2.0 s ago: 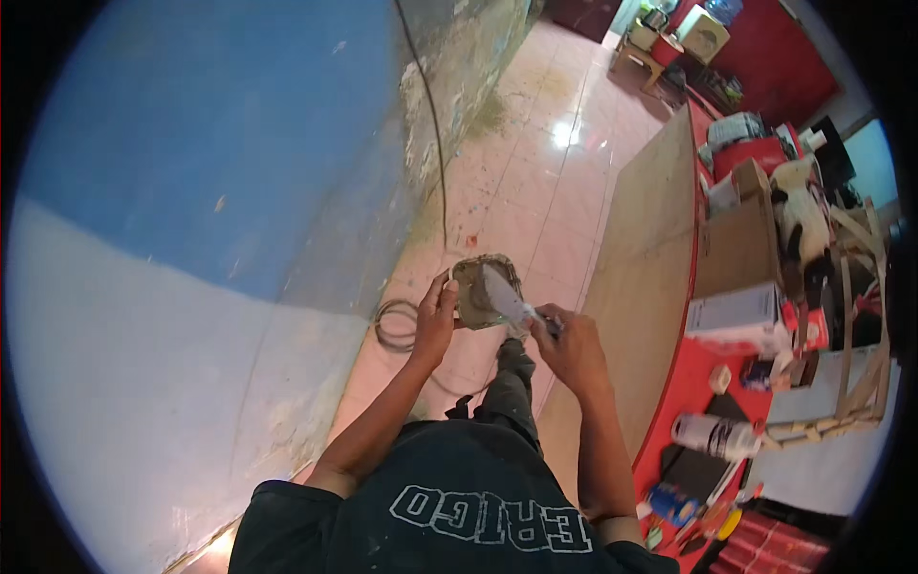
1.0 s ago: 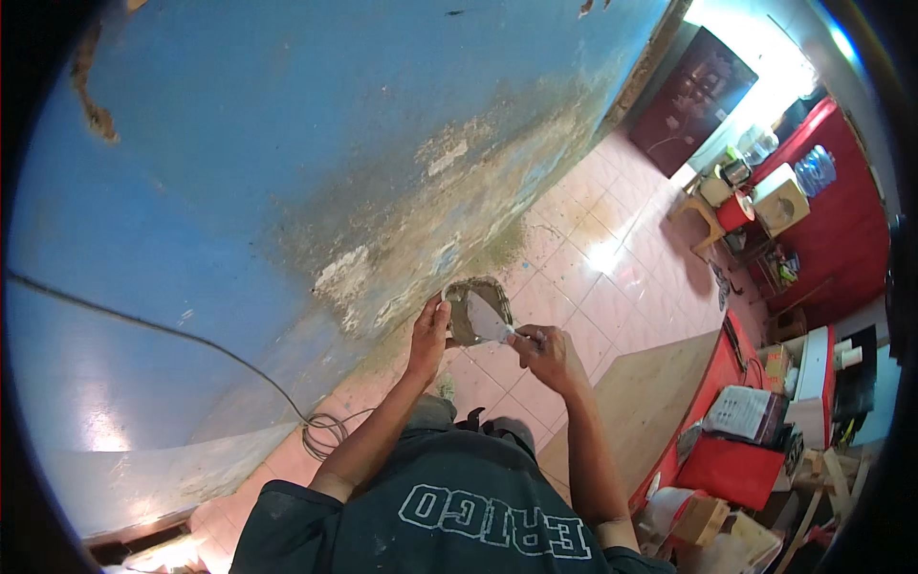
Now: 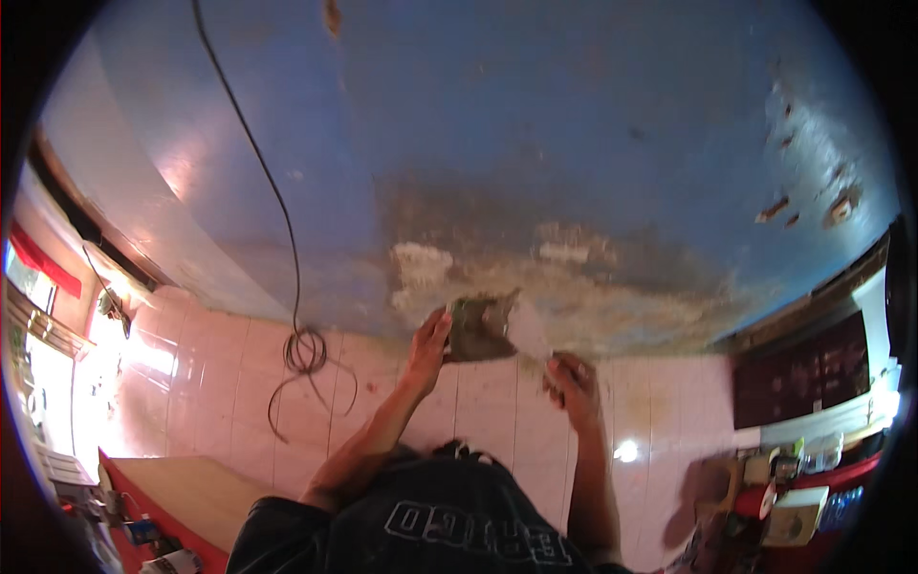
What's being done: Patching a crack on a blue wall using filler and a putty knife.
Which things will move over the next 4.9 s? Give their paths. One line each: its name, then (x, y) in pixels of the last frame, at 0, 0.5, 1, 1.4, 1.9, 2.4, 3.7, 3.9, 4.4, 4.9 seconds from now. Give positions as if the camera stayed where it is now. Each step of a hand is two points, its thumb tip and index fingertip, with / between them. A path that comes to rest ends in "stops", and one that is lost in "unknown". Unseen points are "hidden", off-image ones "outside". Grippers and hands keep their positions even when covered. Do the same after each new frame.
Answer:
small square plastic tub of filler: (479, 329) (421, 286) (376, 294) (387, 284) (408, 288) (408, 296) (380, 279) (369, 274) (377, 285) (397, 307)
putty knife: (536, 344) (511, 176) outside outside outside outside outside hidden outside (426, 293)
left hand: (446, 315)/(454, 308) (380, 273)/(394, 269) (338, 287)/(358, 280) (350, 280)/(367, 277) (370, 285)/(382, 282) (371, 288)/(387, 284) (341, 271)/(358, 270) (329, 269)/(349, 265) (339, 279)/(356, 275) (359, 291)/(377, 286)
right hand: (552, 363)/(543, 365) (548, 213)/(524, 208) outside outside outside outside unknown

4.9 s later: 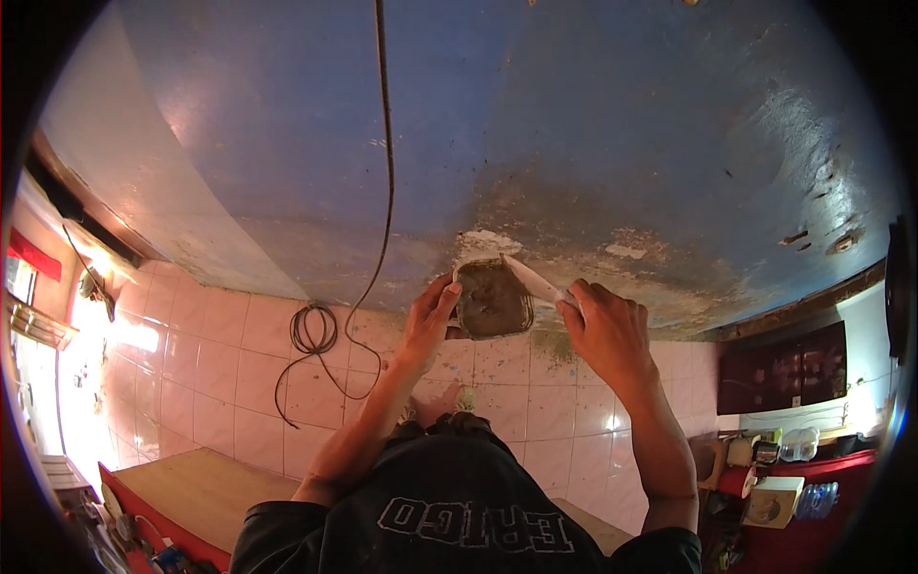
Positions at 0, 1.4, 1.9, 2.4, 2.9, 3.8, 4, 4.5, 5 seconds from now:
small square plastic tub of filler: (492, 298) (489, 323) (492, 312) (511, 271) (515, 247) (502, 256) (505, 262) (499, 267) (498, 268)
putty knife: (546, 291) (533, 331) (549, 330) (590, 278) hidden hidden hidden hidden hidden
left hand: (455, 282)/(461, 273) (459, 308)/(463, 301) (458, 293)/(464, 287) (472, 252)/(484, 249) (475, 230)/(485, 225) (463, 241)/(474, 242) (468, 246)/(476, 245) (465, 254)/(472, 254) (463, 254)/(472, 253)
right hand: (564, 305)/(579, 306) (545, 339)/(548, 357) (562, 336)/(562, 352) (609, 277)/(594, 292) unknown

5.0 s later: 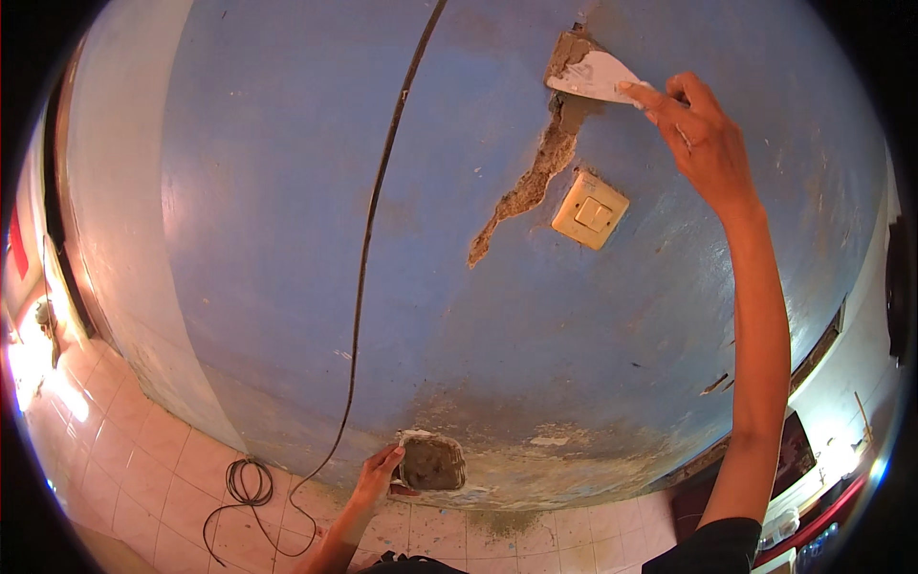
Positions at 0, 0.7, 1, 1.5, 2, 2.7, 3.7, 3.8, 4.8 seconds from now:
putty knife: (618, 83) (674, 142) (643, 116) (689, 129) (637, 86) (688, 123) (660, 104) (663, 105) (537, 452)
right hand: (669, 113)/(638, 87) (698, 176)/(681, 148) (668, 130)/(657, 135) (706, 136)/(705, 156) (671, 120)/(652, 89) (715, 158)/(697, 128) (689, 132)/(662, 101) (694, 136)/(668, 105) (563, 462)/(552, 449)

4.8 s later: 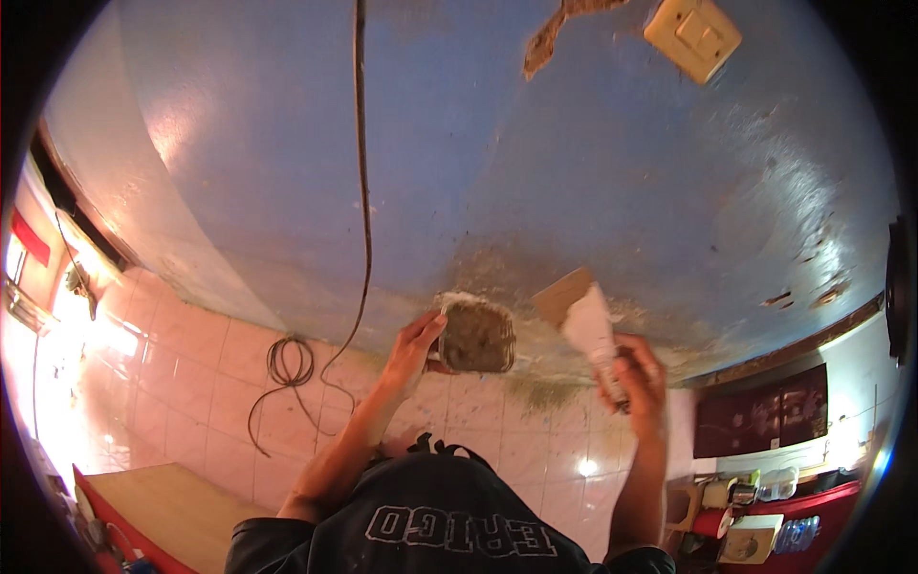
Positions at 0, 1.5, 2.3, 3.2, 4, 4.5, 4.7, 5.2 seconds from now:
small square plastic tub of filler: (476, 337) (483, 342) (473, 359) (471, 351) (451, 338) (468, 342) (469, 348) (466, 353)
putty knife: (597, 340) (520, 420) (507, 389) (720, 241) hidden hidden hidden hidden
left hand: (442, 318)/(451, 317) (455, 328)/(451, 322) (451, 344)/(450, 333) (439, 337)/(446, 332) (418, 328)/(424, 321) (435, 332)/(439, 328) (436, 334)/(442, 330) (436, 340)/(438, 331)
right hand: (625, 358)/(613, 338) (537, 452)/(529, 426) (519, 403)/(517, 386) (750, 287)/(724, 247) unknown

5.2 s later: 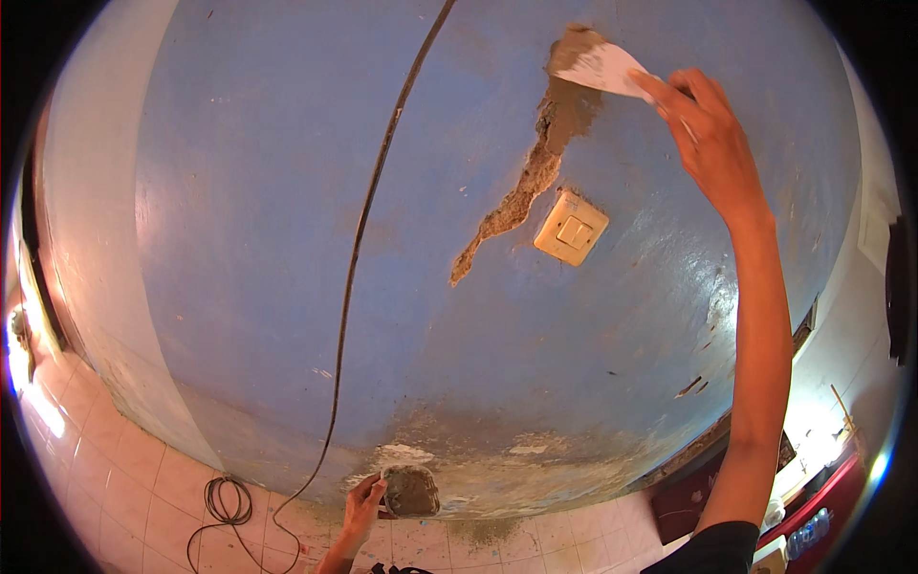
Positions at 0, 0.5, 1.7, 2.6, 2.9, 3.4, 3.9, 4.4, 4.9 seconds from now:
putty knife: (627, 76) (648, 99) (639, 166) (622, 102) (658, 117) (602, 87) (654, 111) (659, 148) (672, 194)
right hand: (675, 112)/(642, 77) (687, 133)/(658, 96) (666, 197)/(646, 169) (664, 137)/(636, 104) (689, 151)/(668, 120) (643, 117)/(612, 86) (685, 148)/(664, 114) (686, 181)/(665, 148) (689, 236)/(676, 203)

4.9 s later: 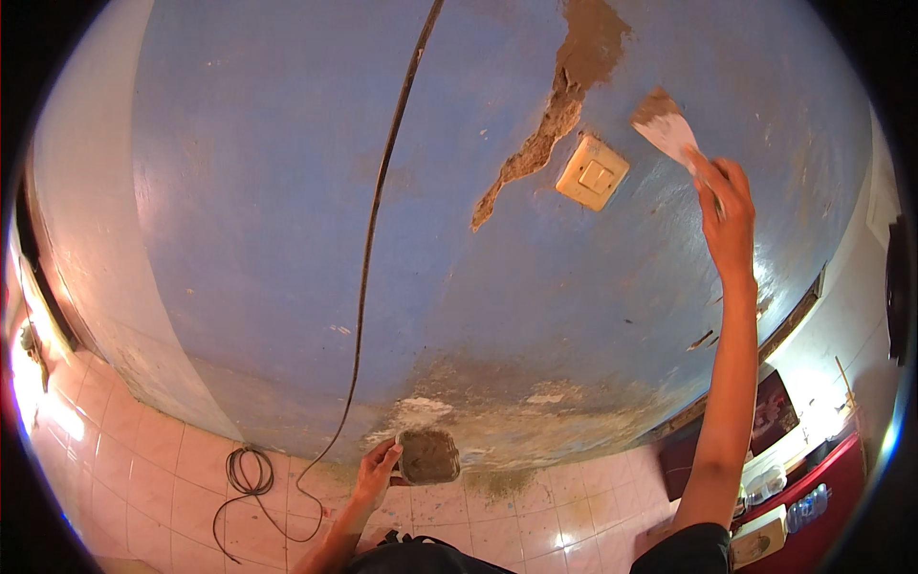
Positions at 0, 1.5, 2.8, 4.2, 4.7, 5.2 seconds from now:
small square plastic tub of filler: (427, 456) (426, 482) (385, 484) (440, 431) (459, 435) (449, 442)
putty knife: (681, 145) (492, 494) (411, 514) (620, 111) (646, 101) (614, 77)
left hand: (395, 447)/(400, 441) (395, 479)/(397, 460) (363, 472)/(369, 458) (408, 427)/(414, 422) (428, 428)/(434, 422) (416, 437)/(422, 430)
right hand: (699, 186)/(686, 154) (509, 505)/(503, 492) (428, 518)/(419, 518) (670, 122)/(625, 113) (693, 109)/(652, 102) (671, 99)/(625, 77)

